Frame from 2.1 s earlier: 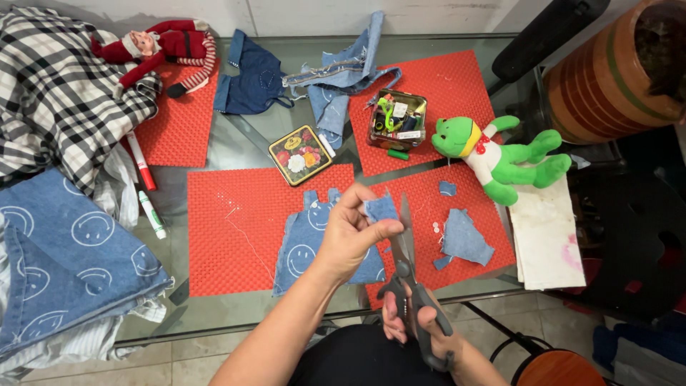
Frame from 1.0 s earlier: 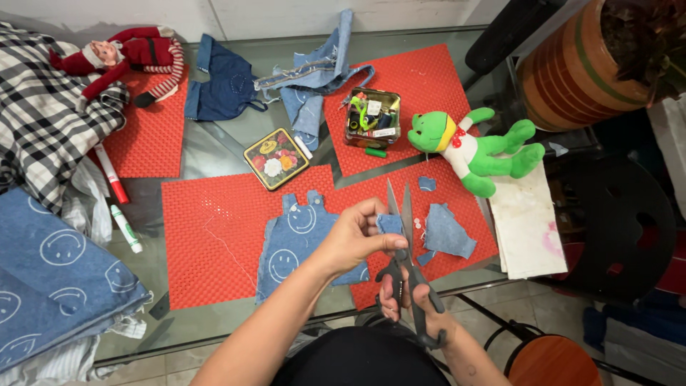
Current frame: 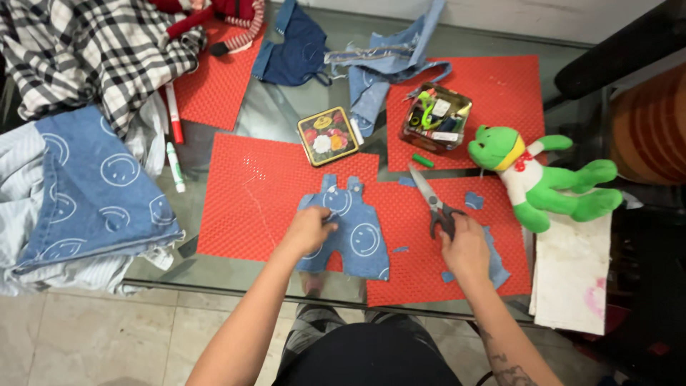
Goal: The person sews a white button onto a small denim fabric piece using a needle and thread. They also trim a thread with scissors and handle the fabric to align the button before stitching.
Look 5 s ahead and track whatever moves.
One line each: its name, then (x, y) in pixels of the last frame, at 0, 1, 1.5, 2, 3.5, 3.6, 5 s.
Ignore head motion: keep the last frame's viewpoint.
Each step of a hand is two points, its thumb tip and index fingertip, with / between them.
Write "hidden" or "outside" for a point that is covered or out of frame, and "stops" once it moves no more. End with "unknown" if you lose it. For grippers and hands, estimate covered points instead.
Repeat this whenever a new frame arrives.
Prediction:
left hand: (336, 227)/(330, 218) (338, 231)/(328, 223) (335, 211)/(326, 209) (328, 216)/(328, 210) (318, 218)/(325, 210) (320, 218)/(325, 209) (331, 212)/(317, 193)
right hand: (441, 232)/(456, 214) (339, 226)/(345, 215) (345, 211)/(352, 206) (340, 221)/(351, 212) (340, 210)/(358, 202) (339, 211)/(357, 204) (343, 213)/(352, 192)

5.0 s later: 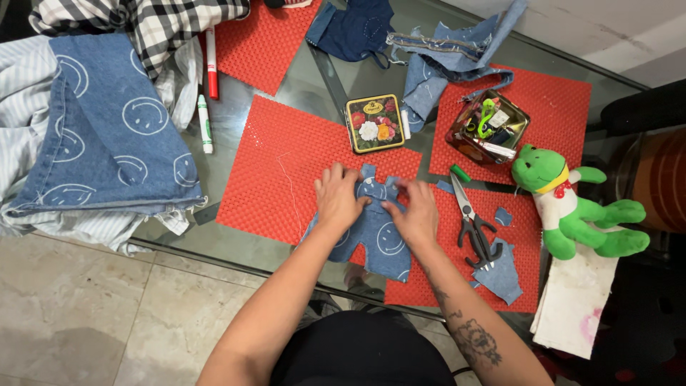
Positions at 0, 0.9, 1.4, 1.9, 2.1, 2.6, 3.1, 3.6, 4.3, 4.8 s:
small denim pocket patch: (376, 206) (377, 198) (386, 218) (402, 220) (397, 222) (388, 221) (391, 222) (412, 235) (425, 243) (445, 246)
smiley-print denim overall piece with white buttons: (371, 224) (369, 225) (365, 226) (377, 220) (374, 223) (369, 224) (378, 210) (408, 219) (430, 235) (450, 235)
sewing needle with white thread: (280, 160) (280, 160) hidden hidden hidden (279, 155) (370, 219) (403, 234) (422, 238) (438, 243)
left hand: (369, 202)/(359, 180) (365, 203)/(364, 195) (365, 207)/(359, 197) (271, 155)/(264, 153) (270, 150)/(271, 151) (279, 149)/(278, 142) (367, 219)/(370, 215) (397, 230)/(395, 227) (401, 242)/(411, 235) (432, 248)/(425, 233)
right hand: (383, 206)/(397, 186) (375, 207)/(377, 192) (381, 222)/(376, 215) (397, 219)/(394, 215) (393, 218)/(391, 213) (384, 216)/(381, 213) (389, 215)/(387, 212) (410, 230)/(411, 225) (422, 240)/(431, 230) (445, 241)/(450, 231)

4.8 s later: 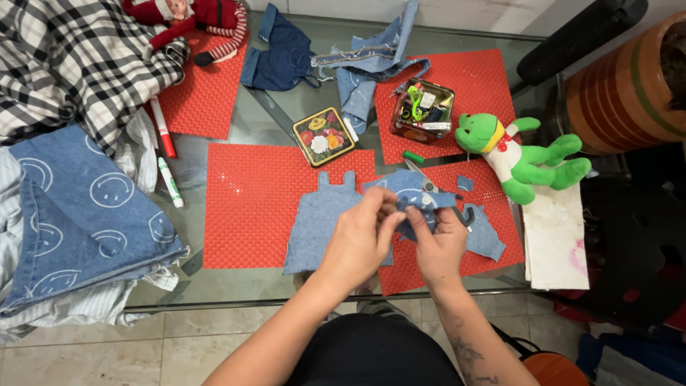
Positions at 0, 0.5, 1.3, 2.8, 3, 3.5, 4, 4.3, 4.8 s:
smiley-print denim overall piece with white buttons: (407, 198) (409, 199) (416, 211) (416, 211) (416, 211) (413, 218) (403, 246) (402, 253) (385, 266)
sewing needle with white thread: (399, 207) (403, 213) hidden hidden (412, 222) (343, 191) (400, 220) (400, 234) (405, 236)
left hand: (398, 216)/(389, 206) (403, 218)/(393, 219) (417, 222)/(394, 207) (413, 238)/(405, 226) (411, 234)/(408, 225) (336, 194)/(339, 199) (389, 213)/(388, 221) (389, 232)/(388, 241) (395, 226)/(398, 238)
right hand: (412, 211)/(414, 202) (414, 212)/(416, 207) (424, 222)/(425, 214) (417, 224)/(422, 221) (417, 223)/(423, 221) (429, 224)/(432, 217) (428, 247)/(431, 242) (427, 246)/(424, 236) (424, 243)/(422, 231)

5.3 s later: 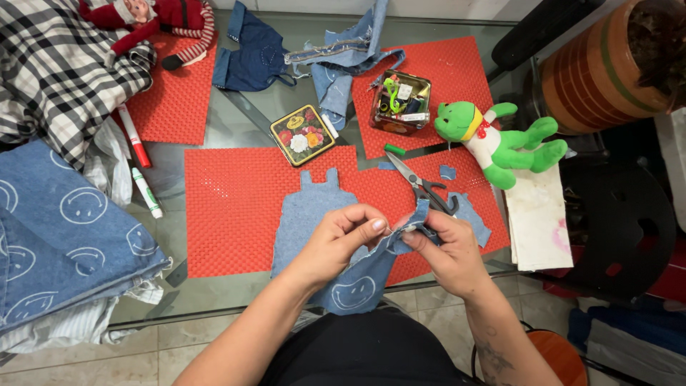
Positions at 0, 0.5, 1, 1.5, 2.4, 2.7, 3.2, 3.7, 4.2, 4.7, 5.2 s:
sewing needle with white thread: (390, 228) (385, 224) (386, 224) (388, 228) (386, 230) (380, 229) (379, 230) (375, 232) (370, 229) stops
left hand: (380, 225)/(386, 231) (379, 221)/(383, 229) (379, 220)/(381, 229) (380, 224)/(385, 232) (378, 229)/(385, 237) (372, 226)/(376, 237) (370, 227)/(376, 237) (373, 234)/(380, 241) (364, 228)/(367, 238) stops
right hand: (405, 234)/(401, 225) (398, 236)/(398, 235) (402, 236)/(399, 233) (404, 240)/(402, 240) (400, 241)/(395, 236) (400, 244)/(396, 237) (397, 245)/(394, 240) (393, 246)/(391, 240) (388, 242)/(387, 235) stops

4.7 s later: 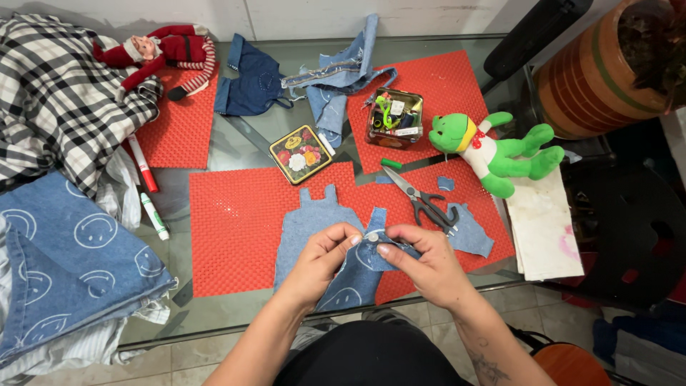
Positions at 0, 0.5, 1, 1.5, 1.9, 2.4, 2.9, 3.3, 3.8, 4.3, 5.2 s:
smiley-print denim overall piece with white buttons: (361, 269) (361, 271) (361, 270) (360, 270) (363, 264) (372, 240) (358, 228) (347, 225) (369, 228) (369, 221) (370, 216)
sewing needle with white thread: (362, 239) (362, 241) (363, 245) hidden hidden hidden hidden hidden (256, 199) (336, 222) (361, 219)
left hand: (357, 239)/(362, 249) (358, 239)/(364, 249) (361, 242)/(365, 254) (363, 248)/(366, 255) (358, 240)/(368, 245) (368, 233)/(355, 206) (345, 232)/(349, 219) (323, 227)/(324, 218) (245, 195)/(247, 189) (328, 229)/(330, 222) (356, 231)/(350, 227)
right hand: (382, 251)/(378, 245) (383, 253)/(379, 246) (383, 254)/(378, 246) (378, 253)/(377, 245) (379, 251)/(381, 237) (388, 234)/(393, 220) (363, 231)/(372, 210) (350, 232)/(362, 217) (380, 227)/(394, 218) stops

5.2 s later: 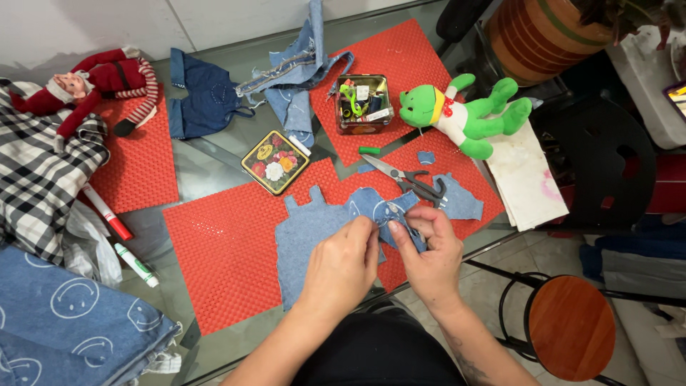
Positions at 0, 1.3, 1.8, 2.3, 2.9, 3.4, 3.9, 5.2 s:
smiley-print denim overall piece with white buttons: (384, 217) (390, 214) (393, 212) (399, 211) (399, 213) (374, 257) (383, 252) (381, 252)
sewing needle with white thread: (377, 223) (386, 218) (392, 220) (396, 217) (392, 224) (389, 229) (390, 230) (336, 205)
left hand: (376, 236)/(369, 234) (386, 233)/(377, 236) (392, 236)/(382, 237) (391, 230)/(389, 221) (379, 225)/(366, 218) (379, 229)/(386, 237) (382, 231)/(386, 231) (324, 180)/(329, 186)
right hand: (394, 224)/(410, 213) (400, 225)/(429, 215) (400, 231)/(426, 233) (407, 223)/(439, 216) (411, 222)/(438, 203) (407, 236)/(431, 209) (400, 241)/(414, 204) (399, 256)/(410, 229)

